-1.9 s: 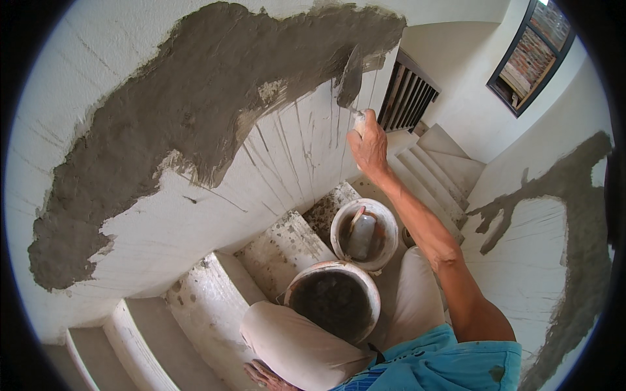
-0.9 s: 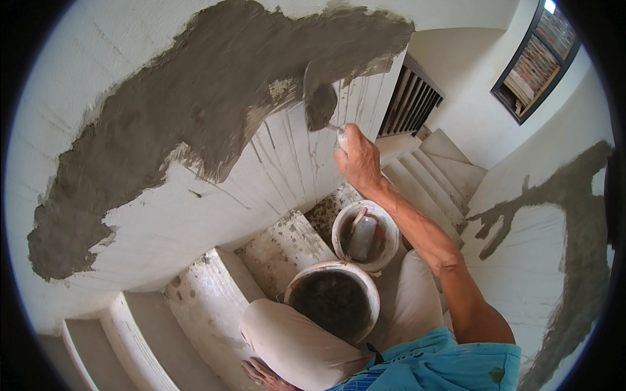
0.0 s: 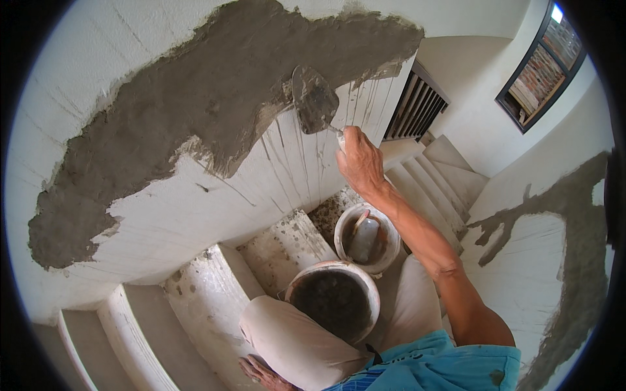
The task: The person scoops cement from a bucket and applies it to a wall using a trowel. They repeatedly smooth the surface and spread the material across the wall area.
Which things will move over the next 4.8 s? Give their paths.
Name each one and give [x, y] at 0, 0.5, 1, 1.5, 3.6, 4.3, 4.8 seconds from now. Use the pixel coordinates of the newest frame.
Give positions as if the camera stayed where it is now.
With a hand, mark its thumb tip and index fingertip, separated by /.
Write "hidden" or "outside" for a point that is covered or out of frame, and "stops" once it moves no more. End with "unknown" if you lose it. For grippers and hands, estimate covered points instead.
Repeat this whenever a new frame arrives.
metal trowel with wooden handle: [321, 115] [318, 120] [315, 123] [324, 129] [352, 129] [358, 132] [348, 137]
right hand: [345, 146]/[348, 136] [344, 149]/[349, 139] [338, 151]/[342, 135] [343, 158]/[347, 143] [366, 157]/[368, 146] [368, 163]/[367, 149] [361, 168]/[360, 153]

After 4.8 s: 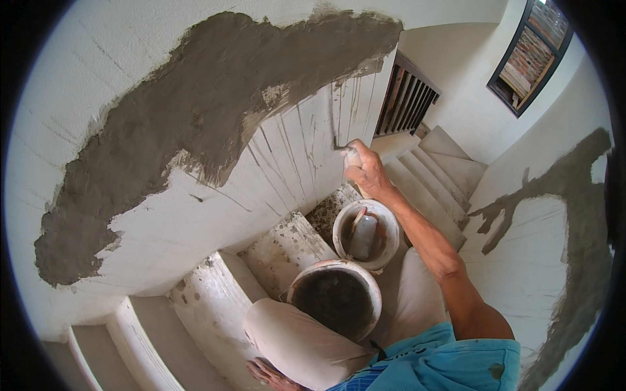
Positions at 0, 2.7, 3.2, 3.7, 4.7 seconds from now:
metal trowel with wooden handle: [335, 137] [350, 101] [333, 108] [330, 102] [324, 123]
right hand: [351, 167]/[349, 152] [351, 138]/[359, 128] [344, 143]/[350, 130] [344, 136]/[350, 126] [338, 153]/[344, 141]

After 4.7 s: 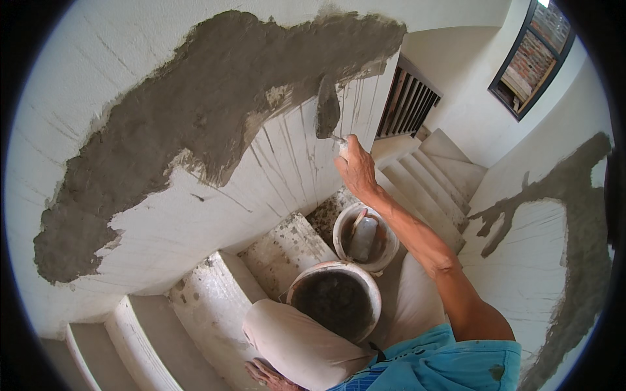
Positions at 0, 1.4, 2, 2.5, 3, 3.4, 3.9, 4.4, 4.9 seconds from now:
metal trowel with wooden handle: [329, 123] [353, 259] [348, 297] [343, 298] [339, 296] [338, 298] [341, 302] [347, 302] [357, 283]
right hand: [342, 153]/[349, 141] [386, 255]/[368, 247] [356, 298]/[356, 304] [352, 300]/[351, 307] [349, 298]/[347, 305] [348, 300]/[346, 306] [356, 306]/[347, 309] [371, 304]/[357, 309] [381, 292]/[363, 296]

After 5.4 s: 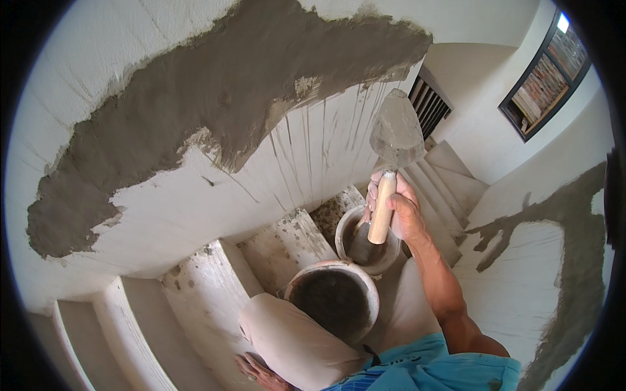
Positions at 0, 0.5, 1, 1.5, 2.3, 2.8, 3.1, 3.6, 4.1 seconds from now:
metal trowel with wooden handle: [393, 158] [372, 131] [367, 111] [362, 102] [361, 95] [355, 91] [340, 94] [351, 88] [366, 94]
left hand: [277, 366]/[246, 355] [270, 365]/[245, 355] [264, 366]/[243, 357] [259, 366]/[242, 357] [253, 374]/[239, 358] [269, 364]/[245, 355] [268, 364]/[245, 354] [271, 366]/[245, 355] [274, 366]/[244, 355]
right hand: [386, 201]/[373, 179] [371, 174]/[362, 150] [367, 152]/[358, 130] [365, 138]/[366, 131] [364, 138]/[371, 113] [359, 135]/[366, 109] [344, 141]/[354, 113] [354, 135]/[362, 107] [364, 135]/[371, 113]

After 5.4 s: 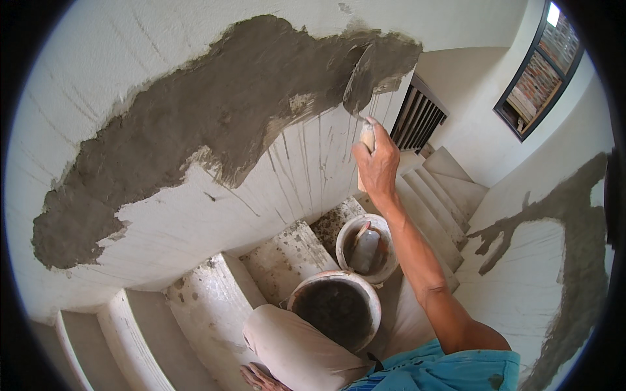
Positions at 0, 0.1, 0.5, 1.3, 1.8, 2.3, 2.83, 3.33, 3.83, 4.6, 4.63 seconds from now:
metal trowel with wooden handle: [358, 104] [357, 95] [354, 107] [371, 93] [353, 105] [365, 107] [359, 97] [356, 105] [363, 94] [352, 112] [351, 115]
right hand: [362, 145]/[369, 119] [359, 140]/[366, 114] [358, 148]/[364, 122] [371, 135]/[377, 111] [361, 145]/[366, 118] [369, 146]/[375, 122] [365, 137]/[369, 112] [360, 142]/[365, 117] [368, 135]/[373, 109] [365, 149]/[368, 124] [364, 152]/[365, 127]

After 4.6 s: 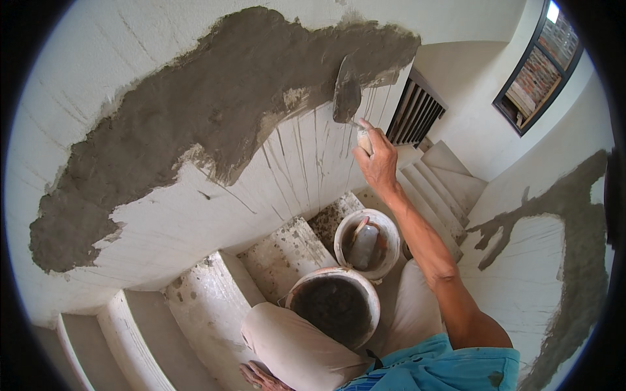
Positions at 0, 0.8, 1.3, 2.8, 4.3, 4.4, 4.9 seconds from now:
metal trowel with wooden handle: [348, 109] [342, 97] [320, 126] [315, 112] [335, 97] [320, 116] [331, 107]
right hand: [362, 147]/[363, 122] [352, 139]/[355, 111] [334, 168]/[336, 139] [333, 154]/[335, 123] [348, 139]/[351, 109] [340, 154]/[338, 125] [343, 147]/[345, 119]

